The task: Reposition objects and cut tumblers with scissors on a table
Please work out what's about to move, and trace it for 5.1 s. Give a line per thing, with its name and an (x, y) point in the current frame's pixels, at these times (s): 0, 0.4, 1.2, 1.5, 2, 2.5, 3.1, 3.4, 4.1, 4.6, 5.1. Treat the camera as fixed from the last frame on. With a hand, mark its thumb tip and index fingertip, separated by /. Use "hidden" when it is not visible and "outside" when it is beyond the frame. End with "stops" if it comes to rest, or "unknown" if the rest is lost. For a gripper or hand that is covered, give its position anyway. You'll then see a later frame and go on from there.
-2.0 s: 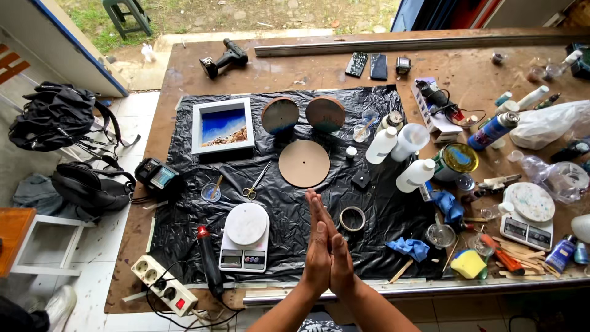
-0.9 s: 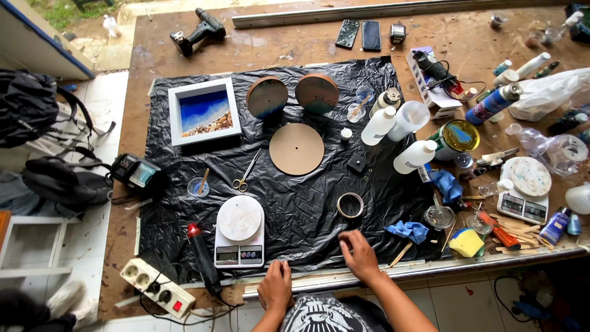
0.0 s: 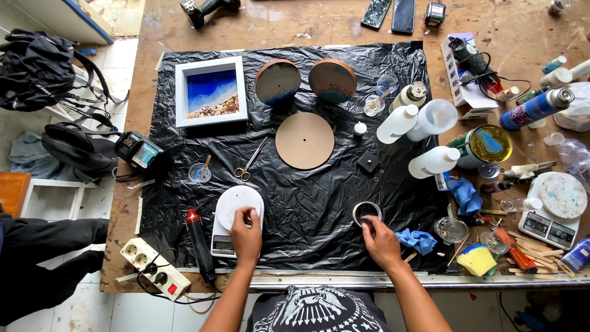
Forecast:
round wooden disc with center hole: (304, 140) (304, 140) (285, 127) (263, 158) (314, 211) (316, 208) (315, 214) (314, 220) (269, 178) (261, 161) (286, 165)
roll of tape: (367, 214) (369, 211) (320, 191) (313, 186) (313, 185) (313, 184) (313, 184) (313, 184) (313, 184) (328, 181) (330, 189)
left hand: (254, 212)/(254, 211) (278, 150)/(269, 149) (256, 133)/(255, 133) (229, 163)/(229, 161) (280, 198)/(296, 199) (297, 218)/(302, 208) (296, 222)/(308, 216) (292, 226)/(303, 215) (247, 181)/(246, 179) (266, 178)/(276, 176) (265, 166)/(265, 168)
right hand: (365, 227)/(365, 216) (361, 226)/(378, 196) (321, 210)/(325, 178) (313, 204)/(322, 176) (344, 198)/(336, 192) (349, 210)/(344, 200) (360, 230)/(353, 228) (352, 228)/(346, 220) (344, 196)/(343, 190) (328, 200)/(331, 192) (355, 181)/(363, 164)

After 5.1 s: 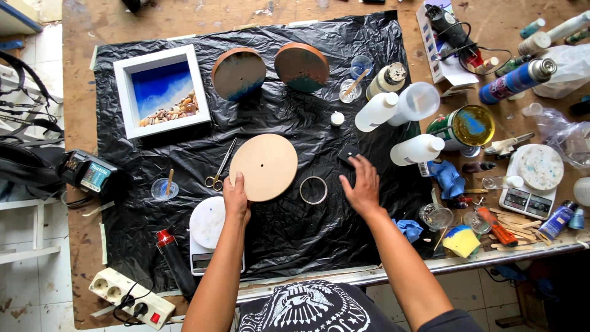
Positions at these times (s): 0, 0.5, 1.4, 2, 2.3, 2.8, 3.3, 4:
black square clock mechanism: (348, 155) (365, 161) hidden hidden (369, 161) stops
metal scissors: (220, 169) (220, 169) (220, 169) (221, 157) (223, 160) (223, 159) (207, 166) (207, 166)
left hand: (239, 172)/(240, 173) (236, 166)/(232, 168) (244, 172)/(231, 176) (228, 178)/(220, 172) (222, 172)/(215, 168) (222, 172)/(214, 168) (250, 173)/(247, 161) (240, 236)/(195, 211)
right hand: (339, 178)/(346, 159) (358, 169)/(372, 145) (340, 128)/(337, 124) (339, 152)/(341, 147) (340, 198)/(338, 202) (332, 217)/(331, 214) (335, 222)/(328, 225) (333, 231)/(330, 210)

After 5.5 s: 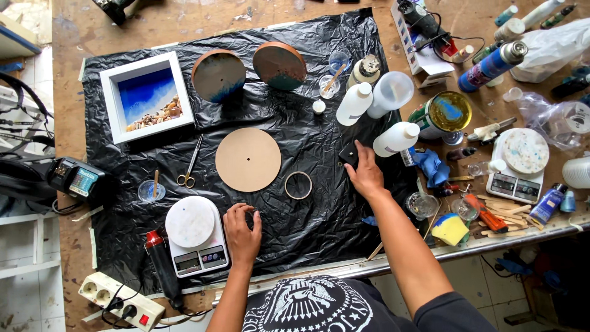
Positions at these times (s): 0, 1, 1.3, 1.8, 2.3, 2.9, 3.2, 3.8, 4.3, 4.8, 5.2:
round wooden disc with center hole: (248, 160) (248, 160) (248, 160) (248, 160) (248, 160) (248, 160) (250, 160) (256, 184) stops
black square clock mechanism: (349, 154) (352, 137) stops
white plastic bottle: (353, 104) (353, 104) (353, 104) (353, 104) (353, 104) (353, 104) (353, 104) (353, 104) (353, 104) (351, 107) (327, 132)
left hand: (257, 213)/(251, 213) (256, 215)/(249, 203) (255, 213)/(248, 201) (250, 204)/(243, 187) (253, 194)/(249, 176) (263, 166)/(262, 161) (280, 145)/(265, 123) (252, 151)/(252, 148) (249, 187)/(248, 174) (250, 193)/(247, 183) (260, 192)/(260, 182)
right hand: (348, 165)/(358, 142) (349, 160)/(348, 157) (343, 170)/(341, 163) (341, 174)/(339, 169) (344, 176)/(343, 170) (346, 177)/(346, 172) (347, 177)/(347, 171) (347, 173)/(349, 171) (364, 92)/(365, 76) (360, 103)/(363, 87) (334, 128)/(337, 113)

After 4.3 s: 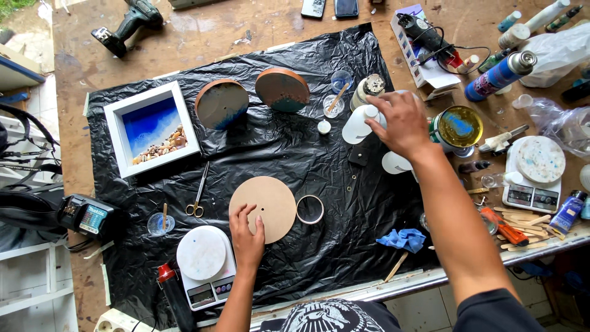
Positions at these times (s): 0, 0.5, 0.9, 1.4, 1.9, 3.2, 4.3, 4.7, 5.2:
white plastic bottle: (360, 124) (356, 127) (333, 155) (328, 158) stops
white plastic bottle: (396, 162) (396, 162) (396, 162) (402, 157) (395, 168) (383, 181) stops
small clear cup with wooden stick: (333, 105) (333, 105) (333, 105) (333, 105) (333, 105) (315, 87) (316, 73) stops
left hand: (258, 217)/(255, 204) (259, 223)/(255, 213) (269, 222)/(267, 211) (253, 226)/(252, 216) (256, 227)/(254, 216) (249, 229)/(246, 218) (282, 244)/(314, 232) (268, 235)/(281, 225) (292, 243)/(292, 228)
right hand: (369, 116)/(370, 99) (365, 126)/(368, 110) (341, 153)/(342, 138) (400, 153)/(416, 127) (391, 179)/(417, 153) (318, 100)/(316, 78) (295, 299)/(283, 266) (366, 294)/(368, 286) outside

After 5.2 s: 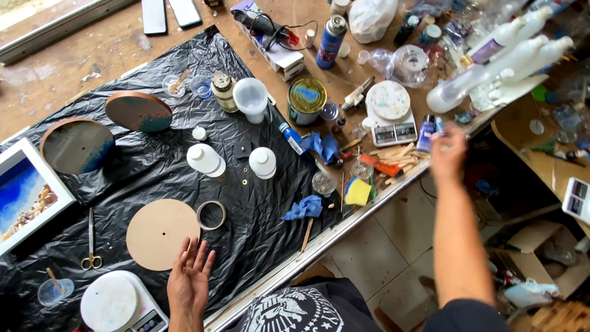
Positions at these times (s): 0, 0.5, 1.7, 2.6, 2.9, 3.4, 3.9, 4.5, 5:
tall stack of clear plastic tumblers: (456, 89) (459, 93) (265, 254) (110, 199) (114, 178) (192, 231) (312, 196) (304, 159) (302, 159)
short stack of clear plastic tumblers: hidden hidden hidden (244, 249) (244, 248) (227, 253) (227, 253) (216, 254) (201, 257)
left hand: (186, 254)/(188, 240) (201, 264)/(204, 256) (226, 290)/(214, 264) (127, 207)/(81, 185) (126, 189)/(85, 165) (133, 244)/(165, 224) (240, 271)/(210, 226) (229, 260)/(228, 244) (204, 264)/(211, 249)
right hand: (439, 138)/(441, 128) (463, 81)/(485, 67) (297, 226)/(290, 215) (253, 261)/(244, 235) (251, 267)/(245, 230) (196, 245)/(203, 188) (294, 209)/(314, 180) (294, 178)/(316, 142) (390, 192)/(389, 185)

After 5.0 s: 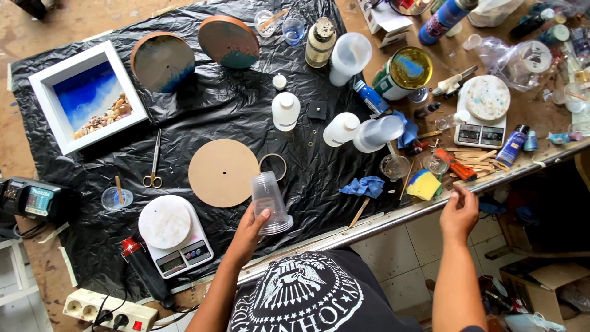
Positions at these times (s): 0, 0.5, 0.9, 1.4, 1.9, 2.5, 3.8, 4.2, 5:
metal scissors: (153, 166) (153, 166) (153, 166) (153, 166) (153, 166) (153, 166) (190, 199) (184, 207) (258, 254)
short stack of clear plastic tumblers: (269, 203) (280, 211) (278, 210) (280, 226) (263, 216) (191, 238) (155, 249) (193, 259) (192, 231)
orange utility knife: (455, 164) (451, 159) (487, 164) (310, 190) (299, 183) (326, 196) stops
left hand: (268, 211)/(272, 198) (278, 218)/(282, 205) (277, 217)/(280, 210) (284, 235)/(277, 227) (262, 225)/(252, 211) (187, 245)/(182, 235) (137, 259)/(166, 207) (171, 269)/(193, 210) (186, 239)/(172, 223)
right hand: (457, 193)/(458, 185) (452, 172)/(460, 160) (469, 175)/(481, 167) (292, 212)/(293, 185) (286, 196)/(288, 182) (292, 189)/(290, 178) (215, 196)/(218, 191) (253, 235)/(241, 228) (265, 284)/(265, 258)

